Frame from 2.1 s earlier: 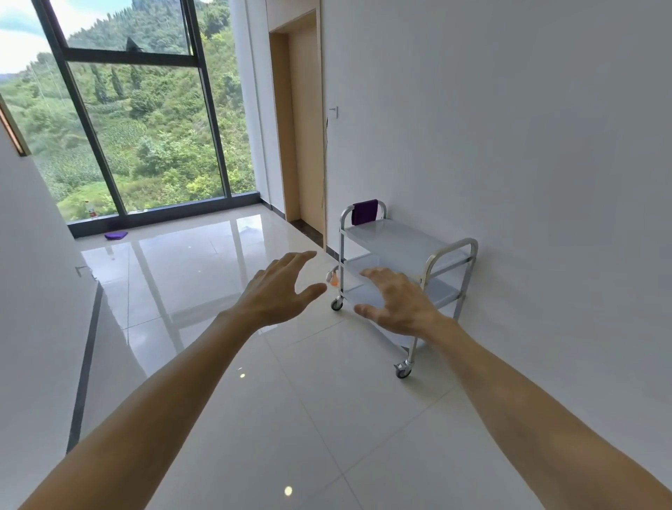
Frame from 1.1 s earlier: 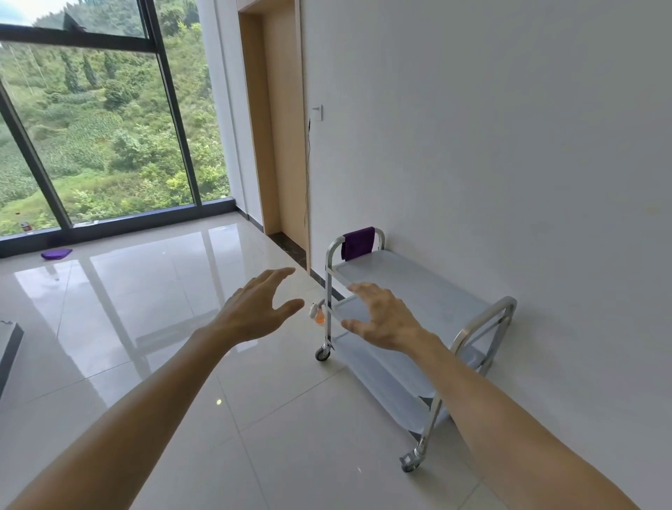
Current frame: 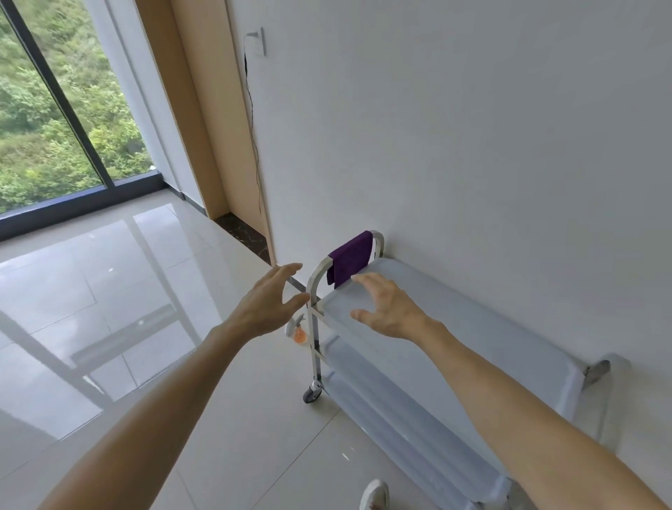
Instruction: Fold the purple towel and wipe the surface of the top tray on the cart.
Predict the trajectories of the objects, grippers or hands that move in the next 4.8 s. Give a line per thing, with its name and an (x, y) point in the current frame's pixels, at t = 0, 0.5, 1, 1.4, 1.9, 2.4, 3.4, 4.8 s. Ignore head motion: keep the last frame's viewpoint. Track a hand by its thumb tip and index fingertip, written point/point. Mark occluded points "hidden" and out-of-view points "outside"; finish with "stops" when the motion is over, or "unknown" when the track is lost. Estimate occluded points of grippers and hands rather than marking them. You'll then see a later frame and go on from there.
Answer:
purple towel: (350, 258) (350, 258) (350, 258) (353, 255) (355, 257) (354, 253) (404, 269) (380, 314)
left hand: (309, 294)/(302, 264) (321, 246)/(315, 234) (331, 241)/(330, 237) (334, 246)/(335, 244) (339, 247)/(337, 247) (329, 233)/(333, 234) (380, 236)/(386, 241) (373, 303)/(379, 306)
right hand: (352, 310)/(354, 274) (355, 251)/(355, 233) (364, 235)/(367, 233) (366, 226)/(368, 228) (369, 232)/(370, 232) (377, 223)/(368, 220) (427, 263)/(423, 259) (412, 333)/(422, 327)

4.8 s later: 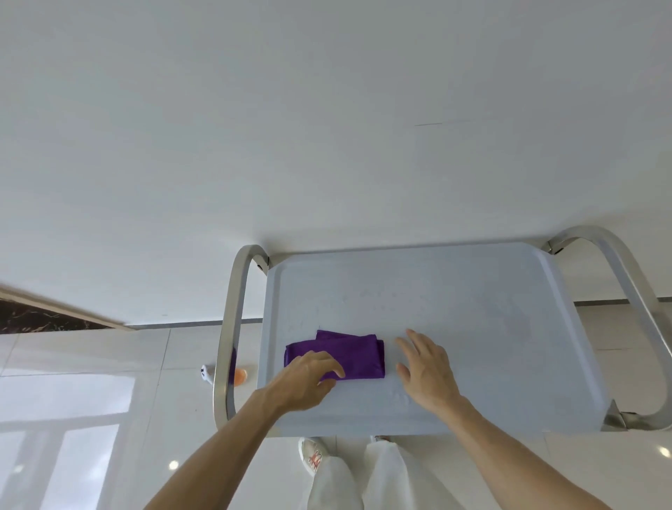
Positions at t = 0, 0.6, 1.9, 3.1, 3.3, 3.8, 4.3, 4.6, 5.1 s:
purple towel: (338, 354) (334, 357) (311, 331) (320, 340) (320, 333) (363, 287) (351, 274) (397, 280) (399, 296)
left hand: (335, 377)/(343, 371) (364, 360)/(372, 337) (342, 345)/(345, 324) (338, 351)/(334, 326) (340, 343)/(337, 319) (382, 298)/(378, 275) (365, 283)/(362, 262) (414, 291)/(413, 270) (358, 313)/(357, 291)

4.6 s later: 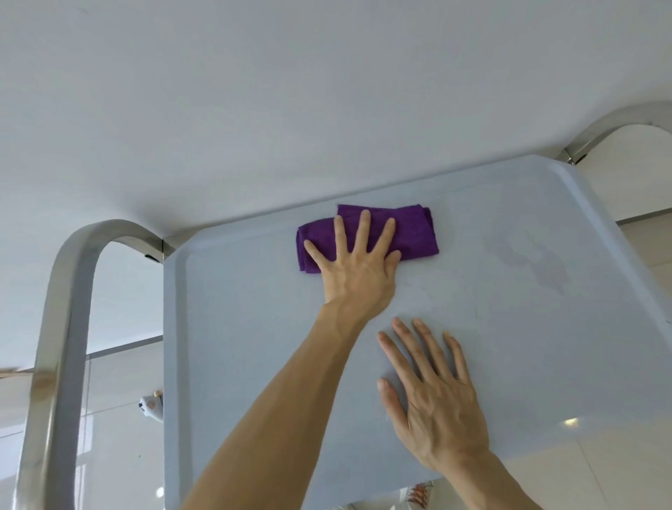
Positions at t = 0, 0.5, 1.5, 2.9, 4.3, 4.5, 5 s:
purple towel: (368, 238) (375, 263) (432, 225) (472, 305) (534, 379) (545, 360) (545, 363)
left hand: (396, 250)/(389, 218) (315, 302)/(308, 267) (316, 311)/(301, 278) (314, 310)/(301, 280) (313, 311)/(305, 279) (314, 311)/(304, 279) (432, 360)/(423, 322)
right hand: (384, 379)/(388, 332) (385, 377)/(386, 333) (407, 217)/(396, 198) (438, 294)/(428, 275) (498, 372)/(488, 341) (511, 351)/(501, 319) (507, 353)/(500, 321)

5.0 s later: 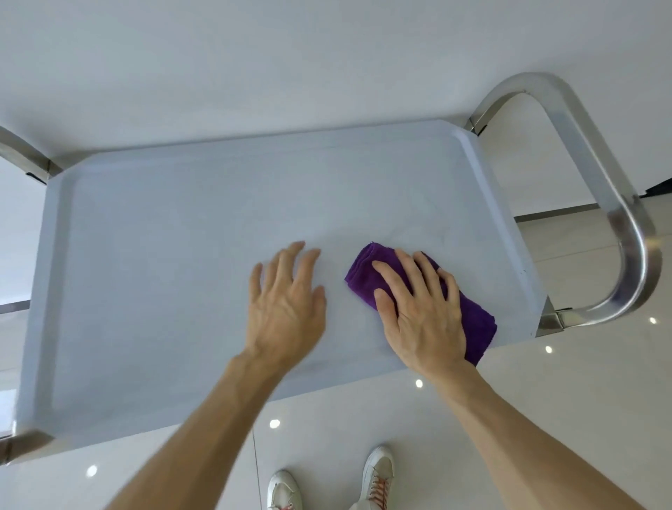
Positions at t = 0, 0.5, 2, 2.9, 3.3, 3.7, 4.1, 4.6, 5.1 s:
purple towel: (420, 302) (463, 308) (449, 251) (416, 211) (401, 250) (394, 295) (426, 207) (391, 168) (468, 153)
left hand: (314, 291)/(310, 256) (329, 296)/(317, 263) (330, 294)/(319, 263) (328, 295)/(317, 264) (317, 288)/(317, 261) (301, 291)/(310, 259) (340, 217)/(334, 196) (347, 215)/(335, 191) (347, 213)/(338, 192)
right hand: (385, 289)/(386, 263) (430, 302)/(420, 277) (417, 245)/(407, 226) (380, 204)/(378, 181) (365, 245)/(359, 220) (363, 308)/(344, 285) (396, 203)/(386, 184) (360, 160)/(351, 145) (442, 146)/(440, 128)

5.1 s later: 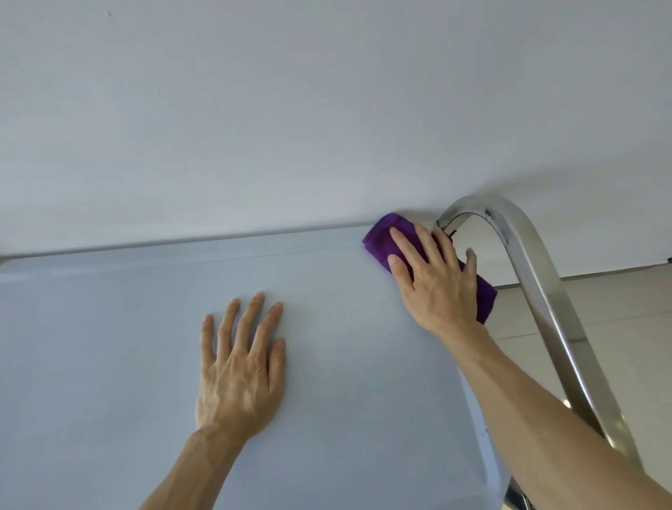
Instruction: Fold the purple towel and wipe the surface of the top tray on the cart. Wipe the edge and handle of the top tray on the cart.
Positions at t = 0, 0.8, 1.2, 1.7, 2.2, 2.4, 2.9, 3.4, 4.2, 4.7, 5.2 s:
purple towel: (428, 267) (435, 490) outside (578, 376) (605, 439) (588, 500) (574, 361) (482, 209) (518, 252) (617, 397) outside
left hand: (275, 343)/(273, 309) (277, 359)/(276, 320) (402, 435)/(405, 389) (425, 476)/(447, 408) (423, 475)/(451, 407) (421, 475)/(449, 405) (407, 404)/(412, 333) (393, 410)/(403, 328) (391, 410)/(403, 331) (427, 416)/(425, 379) outside
right hand: (397, 259)/(399, 234) (397, 504)/(387, 451) outside/(523, 475) (557, 408)/(554, 364) (577, 459)/(582, 425) (553, 508)/(565, 484) (555, 397)/(552, 345) (475, 223)/(468, 199) (497, 281)/(500, 234) (588, 428)/(608, 364) outside

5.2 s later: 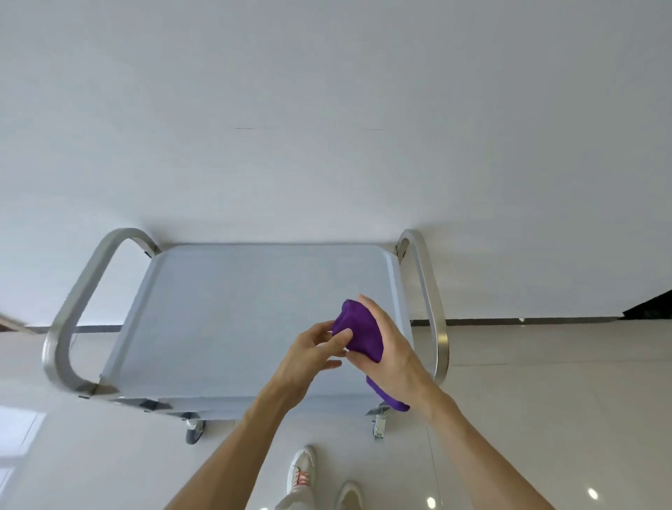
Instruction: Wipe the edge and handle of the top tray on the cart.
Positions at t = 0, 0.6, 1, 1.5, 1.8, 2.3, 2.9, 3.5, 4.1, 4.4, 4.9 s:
purple towel: (364, 339) (212, 401) (83, 389) (52, 355) (33, 311) (82, 311) (88, 288) (138, 243) (108, 258) (83, 299) (66, 346)
left hand: (351, 331)/(350, 328) (186, 376)/(180, 389) (7, 374)/(6, 384) outside outside (30, 313)/(23, 299) (96, 296)/(88, 264) (135, 233)/(144, 233) (113, 264)/(122, 250) (93, 309)/(100, 290) (84, 351)/(87, 333)
right hand: (346, 350)/(360, 297) (209, 421)/(193, 378) (110, 405)/(133, 381) (98, 345)/(106, 328) (75, 298)/(75, 288) (119, 300)/(118, 293) (163, 328)/(170, 304) (171, 343)/(180, 313) (167, 337)/(180, 312) stops

